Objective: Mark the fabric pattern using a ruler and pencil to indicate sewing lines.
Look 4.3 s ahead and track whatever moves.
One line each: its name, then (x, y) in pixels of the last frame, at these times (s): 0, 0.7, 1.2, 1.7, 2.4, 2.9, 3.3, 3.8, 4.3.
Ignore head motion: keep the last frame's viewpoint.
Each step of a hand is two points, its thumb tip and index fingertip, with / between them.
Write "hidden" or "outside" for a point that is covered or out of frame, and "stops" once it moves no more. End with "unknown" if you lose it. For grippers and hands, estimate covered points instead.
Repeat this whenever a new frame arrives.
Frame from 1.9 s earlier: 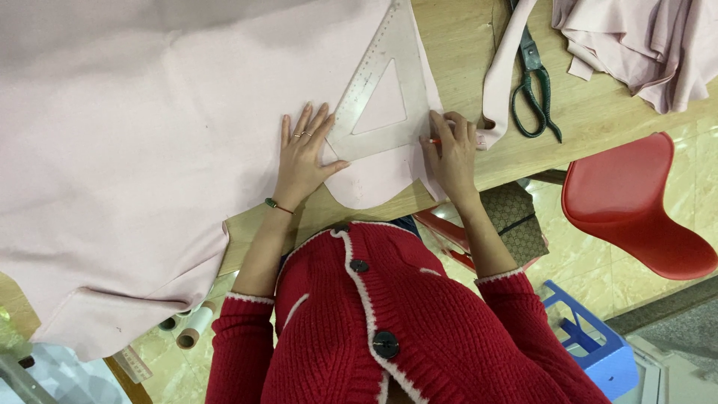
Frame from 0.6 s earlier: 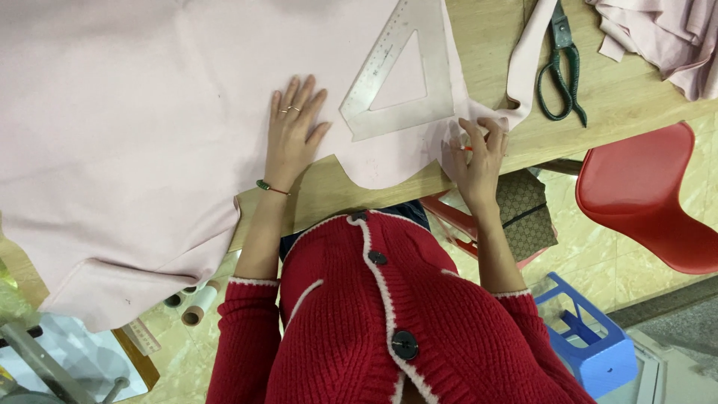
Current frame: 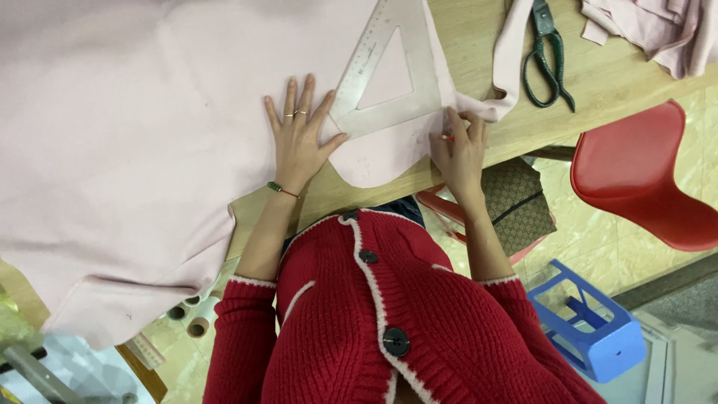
clear triangular set square: (392, 67) (389, 72) (387, 70) (386, 67) (383, 60) (382, 58) (383, 58) (402, 62) (412, 60)
red-orange pencil: (447, 137) (443, 135) (445, 133) (443, 124) (440, 113) stops
left hand: (350, 133)/(334, 91) (328, 122)/(328, 97) (351, 142)/(329, 96) (356, 141)/(331, 94) (352, 134)/(327, 85) (346, 125)/(325, 83) (347, 126)/(327, 83) (353, 137)/(332, 87) (357, 134)/(335, 85)
right hand: (435, 135)/(448, 110) (430, 132)/(444, 104) (429, 130)/(441, 103) (433, 118)/(439, 100) (431, 109)/(436, 88) (433, 105)/(435, 86) (433, 109)/(436, 86) (432, 114)/(438, 94) (435, 111)/(443, 92)

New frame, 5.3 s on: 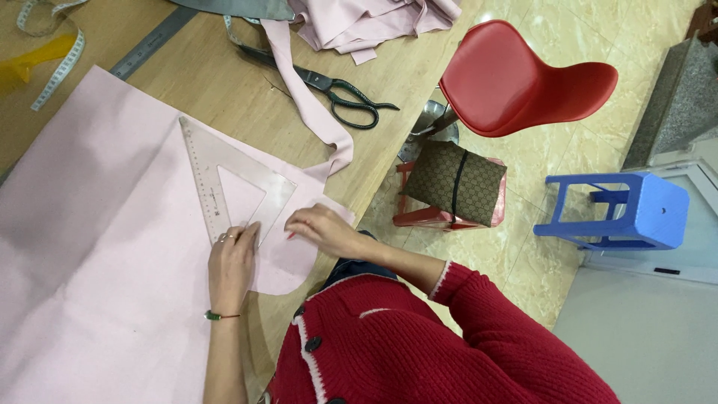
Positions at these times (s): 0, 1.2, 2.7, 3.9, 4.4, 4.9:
clear triangular set square: (237, 190) (236, 192) (224, 202) (235, 195) (230, 193) (228, 190)
red-orange pencil: (296, 232) (316, 215) (287, 248) (306, 195) (282, 237) (228, 134)
left hand: (252, 237)/(259, 225) (318, 277)/(308, 272) (241, 245)/(254, 234) (242, 225)/(275, 204) (255, 221)/(272, 206) (283, 192)/(236, 162)
right hand: (289, 227)/(287, 231) (292, 278)/(293, 265) (283, 253)/(280, 251) (304, 198)/(297, 197) (294, 239)/(281, 236) (228, 127)/(221, 131)

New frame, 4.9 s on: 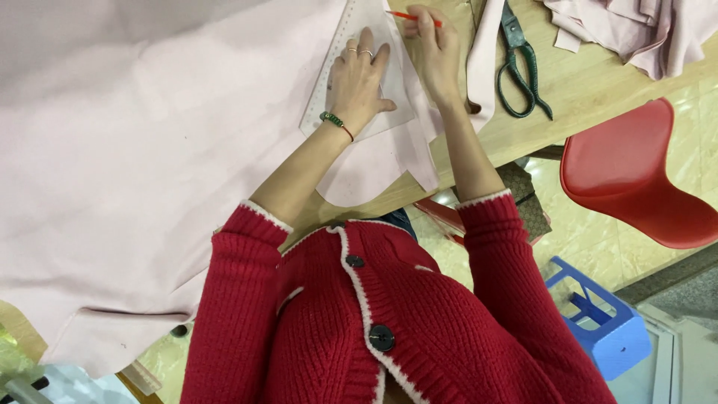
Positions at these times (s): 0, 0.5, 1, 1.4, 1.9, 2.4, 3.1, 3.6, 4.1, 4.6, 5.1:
clear triangular set square: (365, 73) (361, 68) (361, 68) (361, 77) (368, 81) (455, 57) (459, 22) (525, 48) stops
red-orange pencil: (414, 18) (423, 2) (439, 109) (443, 153) (423, 158) (479, 66) (486, 2) (373, 74) (442, 128) (469, 126) (459, 98)
long clear ruler with red markings: (144, 378) (144, 378) (144, 378) (144, 378) (144, 378) (144, 378) (123, 378) (109, 379) (73, 277) (229, 183) (298, 166)
left hand: (396, 112)/(382, 49) (397, 114)/(384, 40) (396, 113)/(381, 43) (376, 103)/(365, 58) (346, 90)/(320, 86) (419, 160)/(412, 155) (104, 395)/outside (93, 393)/(108, 375) (109, 400)/(122, 401) (118, 329)/(129, 342) (163, 213)/(172, 238)
right hand: (424, 11)/(408, 9) outside/(396, 4) (434, 101)/(419, 107) (448, 144)/(433, 149) (415, 156)/(413, 142) (461, 73)/(485, 40) (470, 12)/outside (355, 74)/(348, 56) (421, 120)/(427, 97) (460, 109)/(481, 86) (443, 97)/(451, 77)

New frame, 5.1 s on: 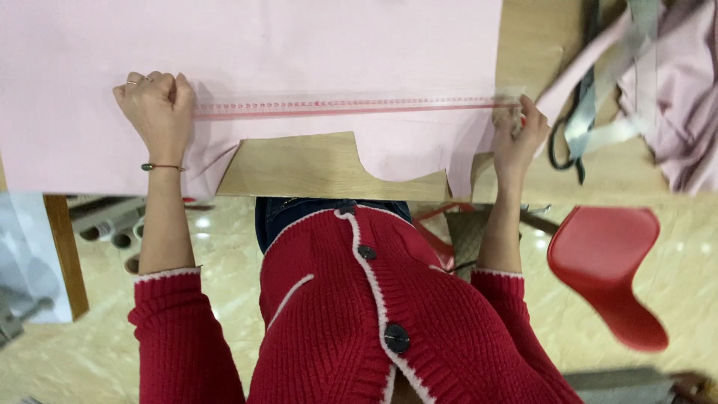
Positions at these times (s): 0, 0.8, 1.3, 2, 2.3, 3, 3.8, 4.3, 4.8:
red-orange pencil: (523, 120) (511, 112) (509, 109) (511, 112) (510, 108) (435, 117) (309, 133) (360, 100) (362, 104)
long clear ruler with red markings: (342, 105) (308, 91) (308, 86) (305, 88) (304, 85) (297, 80) (293, 81) (291, 77) (298, 79)
left hand: (176, 81)/(173, 111) (170, 82)/(139, 61) (168, 78)/(138, 55) (165, 77)/(134, 53) (162, 73)/(131, 53) (155, 69)/(128, 50) (142, 65)/(120, 50) (139, 67)/(122, 49) (140, 66)/(121, 44)
right hand: (508, 112)/(526, 96) (499, 103)/(516, 111) (497, 105)/(518, 110) (499, 102)/(512, 113) (500, 100)/(513, 114) (503, 67)/(494, 59) (308, 130)/(299, 139) (338, 118)/(344, 117) (343, 116)/(349, 122)

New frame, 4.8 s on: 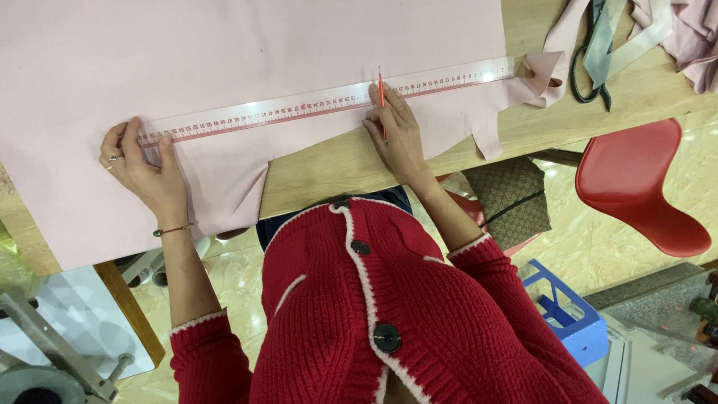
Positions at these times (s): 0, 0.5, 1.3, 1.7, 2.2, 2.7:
red-orange pencil: (381, 101) (381, 103) (379, 104) (361, 132) (253, 156) (308, 139)
left hand: (162, 134)/(139, 119) (160, 134)/(137, 120) (157, 132)/(136, 119) (194, 131)/(195, 116) (262, 109)/(295, 111) (258, 102)/(304, 109)
right hand: (365, 118)/(374, 123) (362, 121)/(370, 122) (362, 121)/(371, 126) (356, 139)/(344, 127) (250, 160)/(236, 157) (310, 148)/(294, 135)

